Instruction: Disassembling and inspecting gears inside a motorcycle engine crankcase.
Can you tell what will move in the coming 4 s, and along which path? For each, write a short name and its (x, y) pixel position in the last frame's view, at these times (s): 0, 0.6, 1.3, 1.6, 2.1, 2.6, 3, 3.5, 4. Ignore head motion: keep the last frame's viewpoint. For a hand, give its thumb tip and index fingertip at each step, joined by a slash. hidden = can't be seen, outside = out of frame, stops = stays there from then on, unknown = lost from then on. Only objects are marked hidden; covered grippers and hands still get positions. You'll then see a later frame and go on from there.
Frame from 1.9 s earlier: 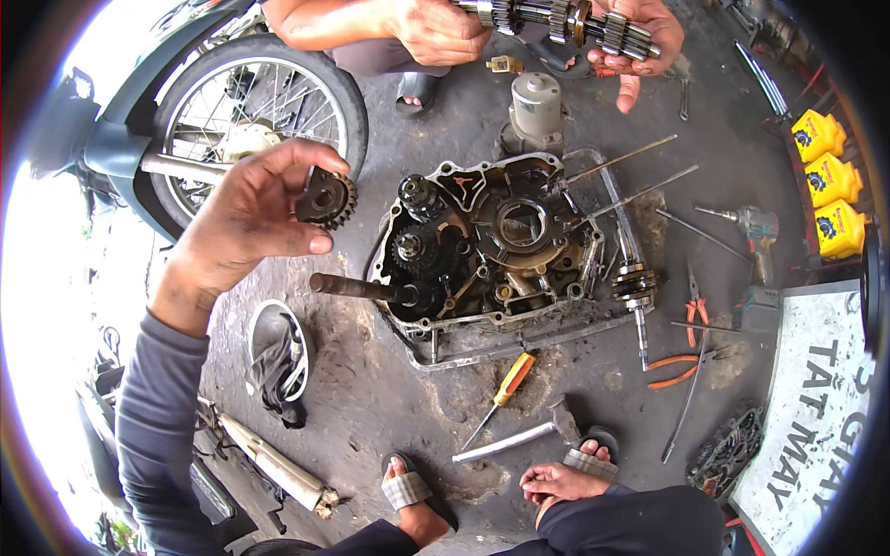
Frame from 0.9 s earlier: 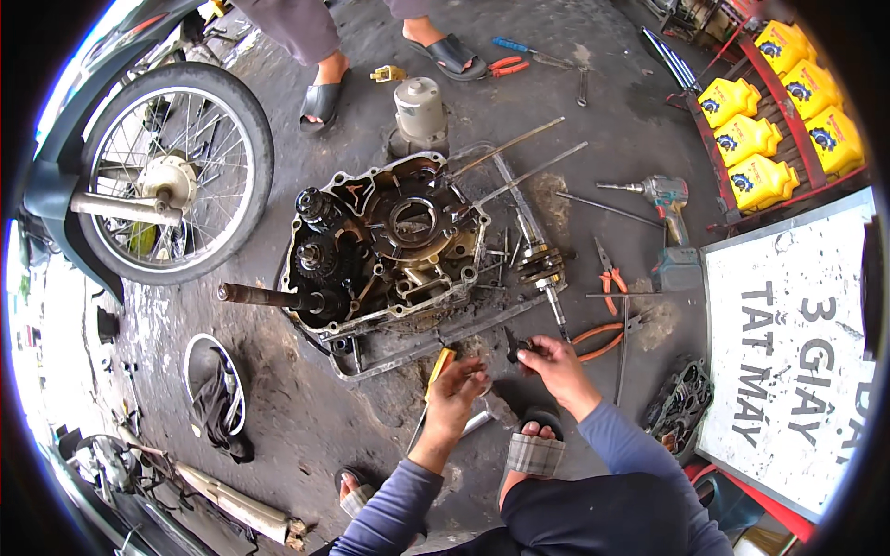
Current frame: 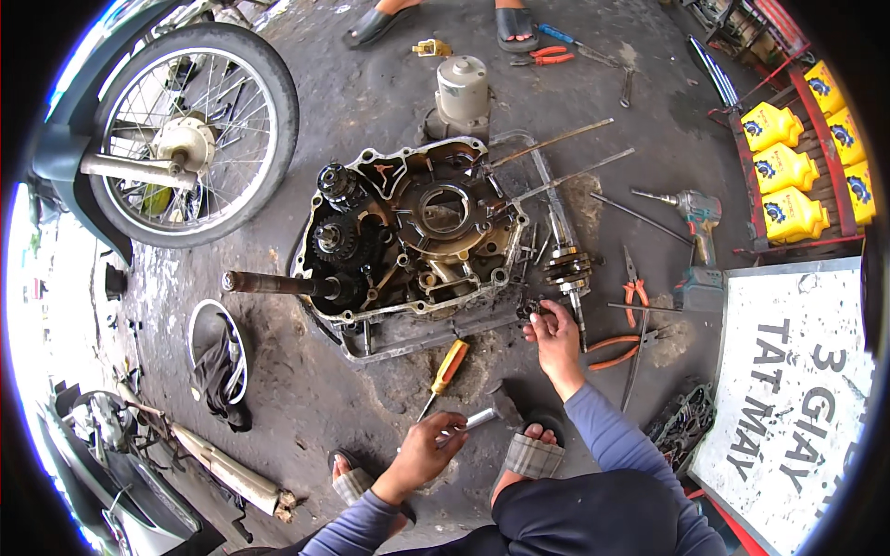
small metal bushing ring: hidden hidden hidden hidden hidden hidden (335, 236) (313, 184) (244, 130)
left hand: (463, 437)/(461, 423) (377, 554)/(387, 521) (431, 476)/(450, 463) (410, 475)/(428, 463) (418, 477)/(424, 459) (413, 475)/(420, 454) (420, 478)/(435, 455) (413, 470)/(426, 459) (406, 471)/(413, 457)
right hand: (535, 317)/(539, 307) (580, 312)/(586, 305) (397, 268)/(395, 235) (356, 258)/(346, 223) (348, 248)/(346, 220) (350, 243)/(326, 215) (350, 242)/(321, 211) (323, 199)/(303, 177) (283, 136)/(213, 114)

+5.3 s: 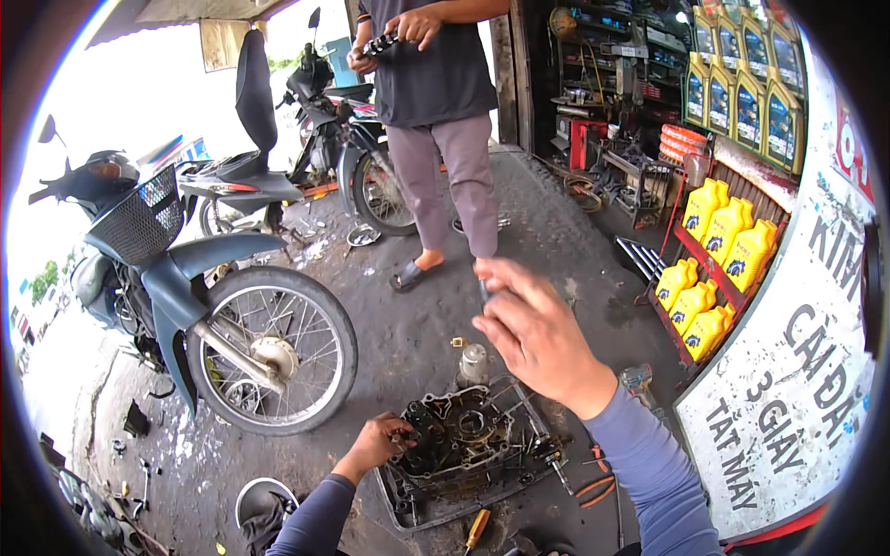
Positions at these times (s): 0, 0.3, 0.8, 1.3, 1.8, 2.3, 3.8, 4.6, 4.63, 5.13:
small metal bushing ring: hidden hidden (462, 207) (505, 205) (487, 220) (497, 224) (499, 216) (601, 356) (608, 362) (552, 440)
right hand: (488, 331)/(499, 322) (433, 250)/(452, 245) (473, 211)/(460, 208) (540, 198)/(512, 211) (516, 212)/(493, 224) (537, 212)/(507, 232) (501, 237)/(537, 180) (597, 341)/(606, 309) (606, 355)/(616, 324) (559, 446)/(547, 430)

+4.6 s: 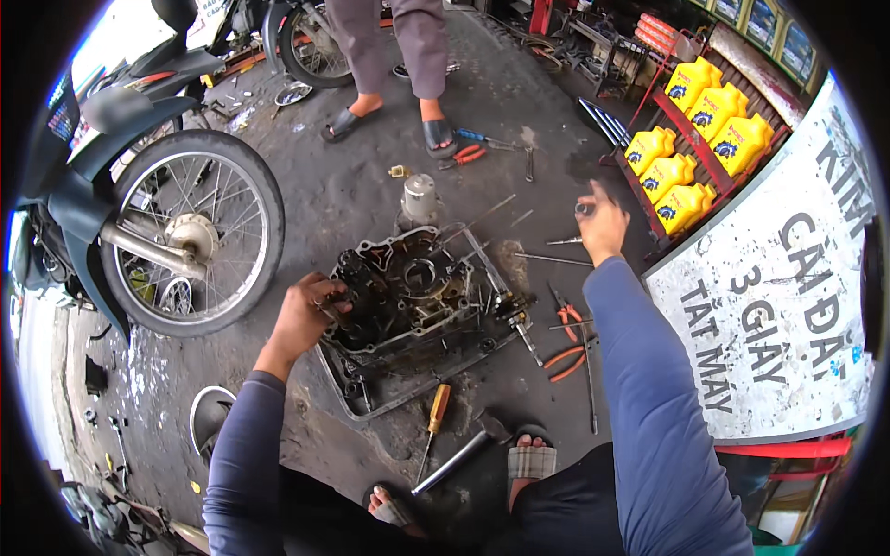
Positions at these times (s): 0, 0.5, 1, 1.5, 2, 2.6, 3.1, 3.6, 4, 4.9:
small metal bushing ring: (584, 210) (516, 299) (500, 323) (486, 343) (486, 343) (489, 343) (486, 342) (485, 343) hidden hidden
black transmission gear with slotted face: hidden (349, 301) (352, 298) (352, 298) (351, 300) (351, 298) (346, 300) (349, 300) (350, 300) (322, 274)
left hand: (347, 308)/(343, 290) (346, 309)/(340, 291) (346, 306)/(342, 287) (349, 306)/(343, 288) (348, 307)/(344, 288) (347, 305)/(342, 287) (350, 318)/(346, 287) (351, 319)/(346, 286) (352, 322)/(347, 286) (307, 266)/(323, 273)
right hand: (581, 201)/(594, 166) (524, 308)/(510, 287) (502, 366)/(487, 341) (502, 369)/(486, 342) (504, 366)/(488, 342) (500, 360)/(490, 340) (491, 338)/(488, 343) (489, 339)/(492, 344) (500, 335)/(501, 342) (437, 327)/(448, 326)

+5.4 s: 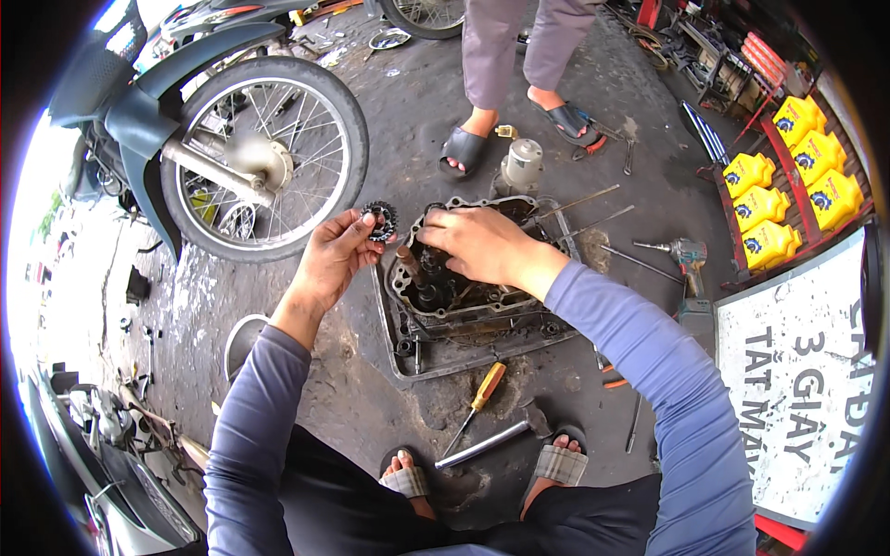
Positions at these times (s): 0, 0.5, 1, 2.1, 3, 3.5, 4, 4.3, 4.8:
black transmission gear with slotted face: (378, 222) (363, 236) (375, 237) (436, 365) (437, 357) stops
long rusty kick-start shaft: (414, 270) (414, 270) (414, 270) (414, 270) (407, 293) (369, 216) (632, 253) (631, 258) (585, 266)
left hand: (367, 214)/(379, 219) (369, 231)/(371, 233) (383, 237)/(378, 240) (434, 381)/(434, 366) (443, 327)/(413, 276) (448, 327)/(412, 273) (445, 324)/(398, 267) stops
right hand: (452, 253)/(433, 242) (450, 258)/(438, 250) (451, 260)/(435, 247) (500, 229)/(498, 208) (402, 311)/(402, 290) (336, 231)/(381, 239) (644, 200)/(656, 240) (631, 233)/(629, 257) (605, 269)/(600, 267)

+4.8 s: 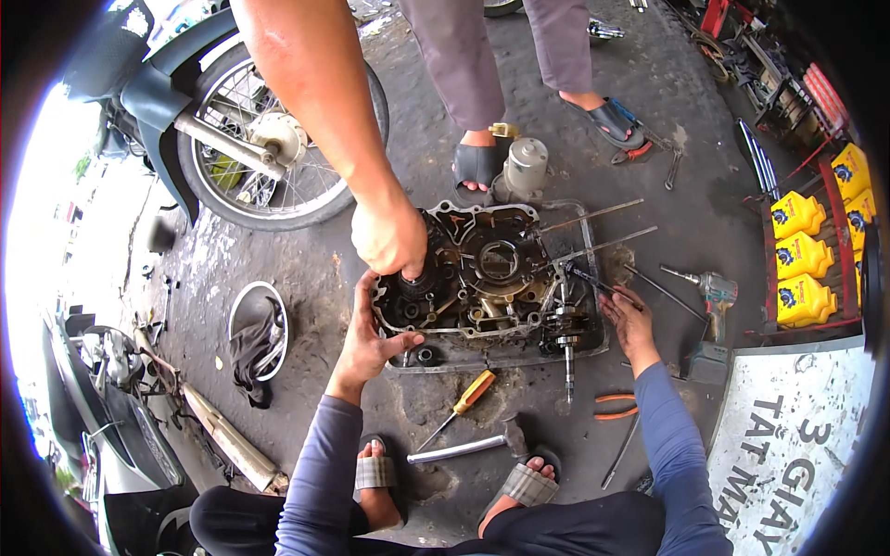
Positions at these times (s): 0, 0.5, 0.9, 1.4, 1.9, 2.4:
left hand: (424, 339)/(387, 265) (427, 338)/(388, 262) (427, 334)/(389, 264) (428, 334)/(386, 261) (420, 275)/(405, 254) (416, 284)/(403, 248)
right hand: (622, 293)/(618, 289) (622, 340)/(635, 334) (435, 227)/(436, 201) (415, 235)/(422, 209) (414, 228)/(426, 203) (408, 230)/(422, 204)

